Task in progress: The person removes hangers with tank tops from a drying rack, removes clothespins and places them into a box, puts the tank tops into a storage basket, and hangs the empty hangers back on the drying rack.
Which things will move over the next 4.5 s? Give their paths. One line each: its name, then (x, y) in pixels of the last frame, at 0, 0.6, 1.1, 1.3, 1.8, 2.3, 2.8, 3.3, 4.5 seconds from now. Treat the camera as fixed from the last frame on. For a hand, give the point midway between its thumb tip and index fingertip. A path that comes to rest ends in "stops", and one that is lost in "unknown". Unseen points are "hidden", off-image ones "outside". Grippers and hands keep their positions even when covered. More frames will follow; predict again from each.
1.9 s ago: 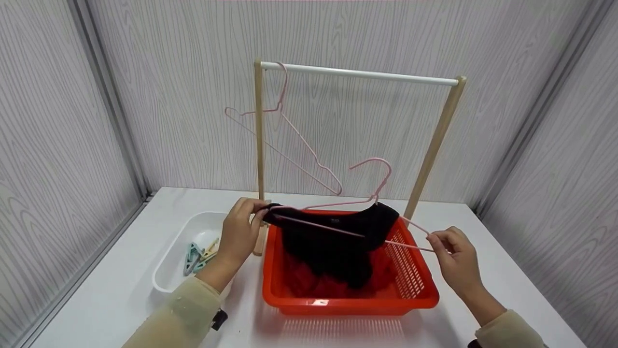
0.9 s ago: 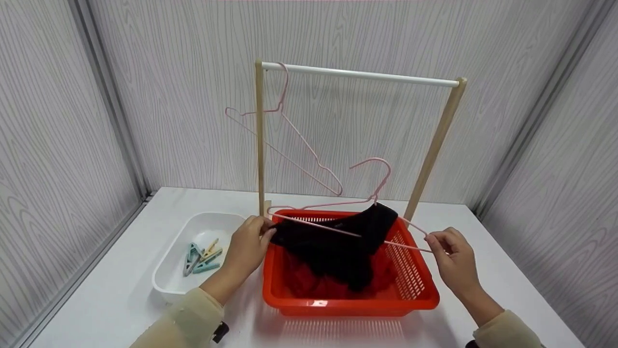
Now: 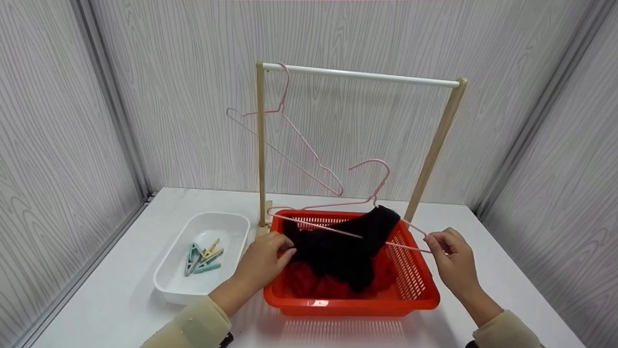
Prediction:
left hand: (290, 244) (292, 230) (290, 206) (292, 204) (293, 211) stops
right hand: (422, 235) (420, 235) (419, 234) (419, 233) (416, 235) (416, 232) (415, 227) (413, 217) unknown

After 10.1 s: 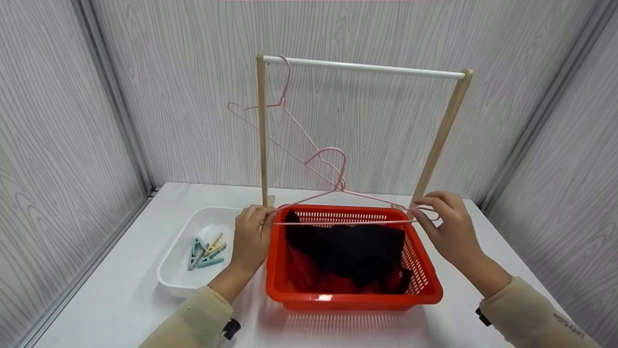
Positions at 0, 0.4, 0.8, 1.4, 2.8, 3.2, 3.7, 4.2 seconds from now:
pink wire hanger: (340, 189) (342, 189) (345, 192) (350, 189) (365, 177) (368, 174) (397, 148) (426, 126)
left hand: (274, 209) (277, 209) (280, 211) (276, 209) (275, 226) stops
right hand: (408, 204) (406, 209) (407, 211) (412, 208) (423, 205) (424, 202) (445, 188) (462, 177)

